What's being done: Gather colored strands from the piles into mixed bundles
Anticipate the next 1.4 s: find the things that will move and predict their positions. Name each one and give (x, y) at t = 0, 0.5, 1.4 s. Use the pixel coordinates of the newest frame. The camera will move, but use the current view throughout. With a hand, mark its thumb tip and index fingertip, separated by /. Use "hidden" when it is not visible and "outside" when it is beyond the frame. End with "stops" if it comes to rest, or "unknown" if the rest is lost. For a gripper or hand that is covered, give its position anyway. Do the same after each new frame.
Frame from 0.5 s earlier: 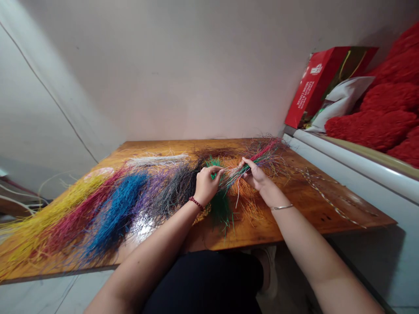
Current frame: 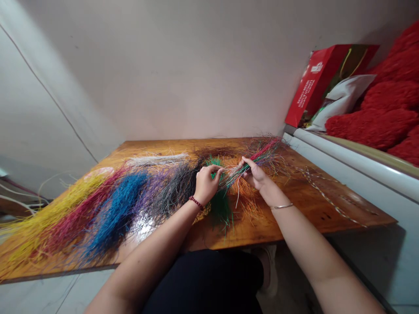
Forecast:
single pale strand: (230, 168) (228, 164) (218, 158)
left hand: (223, 170)/(223, 172) (212, 163)/(212, 165) (194, 158)/(196, 160)
right hand: (242, 158)/(243, 164) (243, 156)/(244, 162) (250, 154)/(251, 158)

